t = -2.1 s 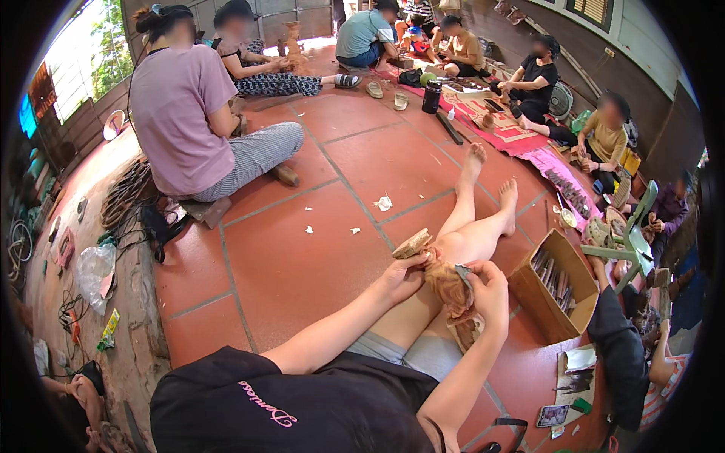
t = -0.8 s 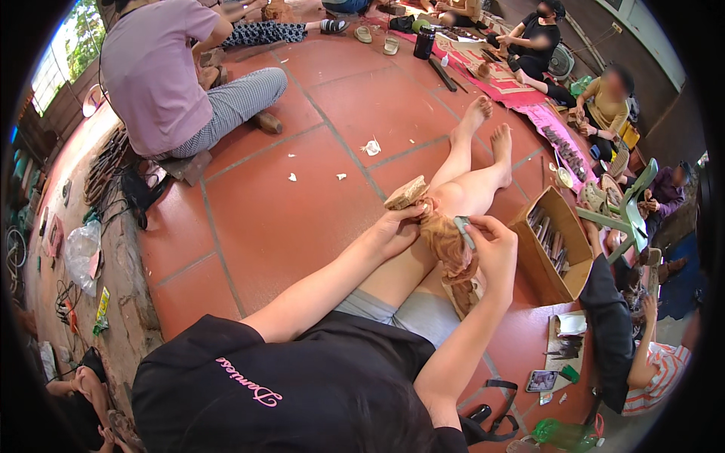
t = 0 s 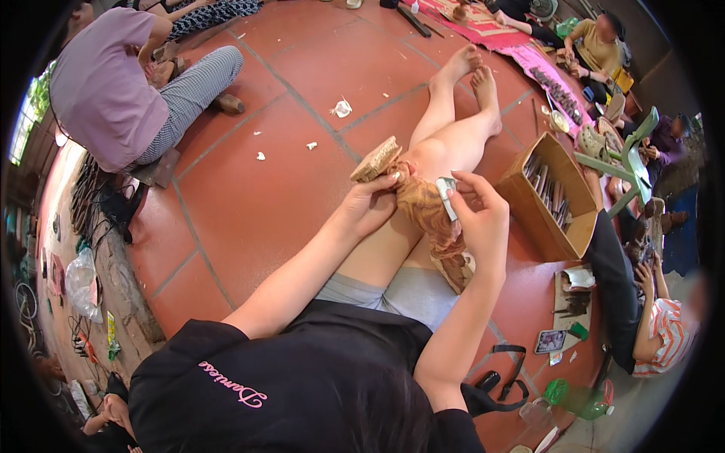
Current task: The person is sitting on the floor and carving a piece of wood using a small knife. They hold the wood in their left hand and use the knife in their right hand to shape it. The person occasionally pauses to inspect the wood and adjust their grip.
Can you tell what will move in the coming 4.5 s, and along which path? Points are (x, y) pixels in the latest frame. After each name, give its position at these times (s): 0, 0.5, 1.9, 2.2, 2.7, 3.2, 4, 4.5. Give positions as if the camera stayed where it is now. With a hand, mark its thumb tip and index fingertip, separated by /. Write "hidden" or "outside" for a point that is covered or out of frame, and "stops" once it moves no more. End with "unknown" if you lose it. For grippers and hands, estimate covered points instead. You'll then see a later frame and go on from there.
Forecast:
small pale blue-grey folded sandpaper: (446, 197) (454, 204) (449, 202) (461, 196) (456, 205) (472, 203) (459, 203) (466, 203)
left hand: (394, 178)/(400, 157) (390, 171)/(398, 153) (394, 179)/(405, 154) (393, 184)/(404, 157) (398, 182)/(411, 159) stops
right hand: (455, 194)/(460, 175) (460, 200)/(459, 189) (469, 206)/(465, 196) (471, 207)/(470, 196) (471, 212)/(465, 201) (479, 210)/(479, 199) (471, 206)/(468, 196) (473, 207)/(474, 197)

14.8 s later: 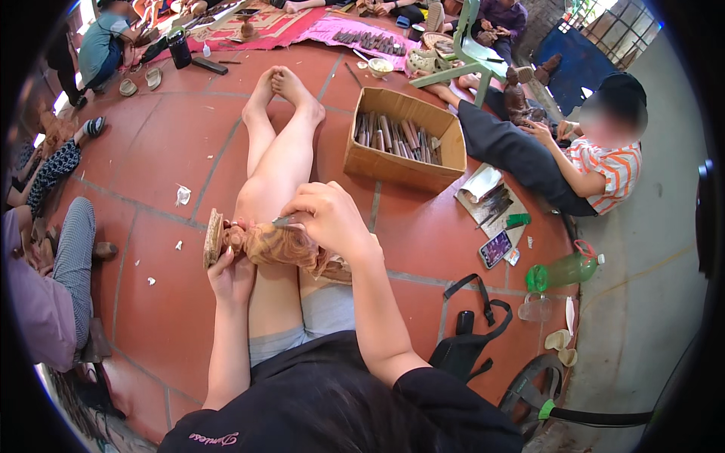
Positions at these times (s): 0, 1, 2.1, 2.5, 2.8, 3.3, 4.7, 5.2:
carved wooden figurine: (275, 243) (275, 243) (284, 247) (282, 247) (288, 247) (289, 247) (286, 247) (271, 245)
small pale blue-grey folded sandpaper: (283, 221) (283, 214) (282, 220) (276, 222) (311, 190) (480, 230) (418, 223) (417, 202)
right hand: (296, 219)/(290, 217) (303, 211)/(291, 209) (294, 217)/(287, 215) (289, 221)/(284, 218) (327, 195)/(325, 187) (474, 238)/(483, 231) (417, 225)/(420, 220) (410, 213)/(422, 192)

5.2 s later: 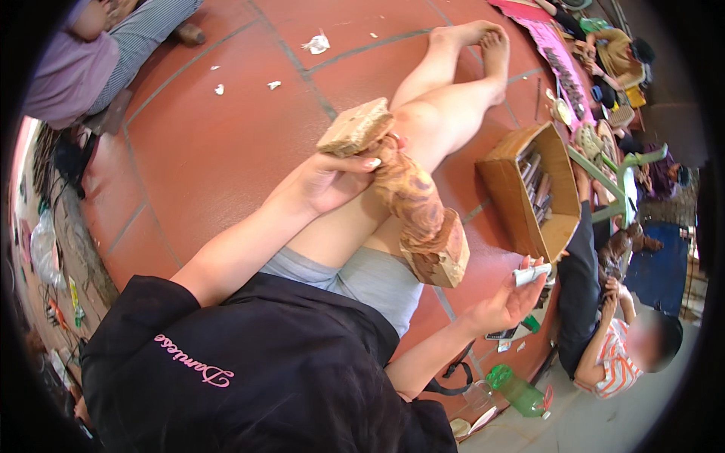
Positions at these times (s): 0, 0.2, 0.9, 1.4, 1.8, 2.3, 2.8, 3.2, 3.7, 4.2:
carved wooden figurine: (408, 193) (407, 192) (401, 188) (391, 183) (388, 190) (389, 188) (384, 190) (392, 189) stops
small pale blue-grey folded sandpaper: (531, 273) (517, 257) (434, 198) (419, 182) (415, 186) (424, 181) (418, 190) (431, 196) (470, 202) (450, 206)
right hand: (520, 276)/(540, 270) (507, 254)/(522, 249) (431, 204)/(471, 182) (421, 188)/(451, 160) (418, 185)/(447, 159) (418, 190)/(444, 175) (417, 195)/(444, 183) (431, 200)/(462, 189) (468, 203)/(493, 197) (452, 207)/(479, 197)

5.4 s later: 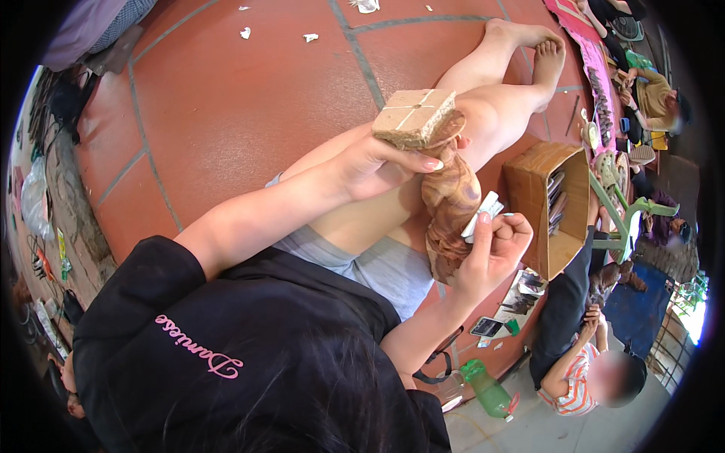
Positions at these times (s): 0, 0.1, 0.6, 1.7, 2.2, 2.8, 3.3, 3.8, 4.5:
small pale blue-grey folded sandpaper: (483, 215) (489, 217) (518, 241) (479, 229) (488, 223) (517, 246) (473, 206) (484, 219) (502, 237)
right hand: (488, 217)/(513, 218) (492, 218)/(518, 218) (522, 240)/(547, 243) (490, 235)/(511, 233) (495, 229)/(510, 231) (511, 242)/(527, 251) (482, 215)/(509, 208) (492, 227)/(515, 218) (505, 239)/(532, 233)

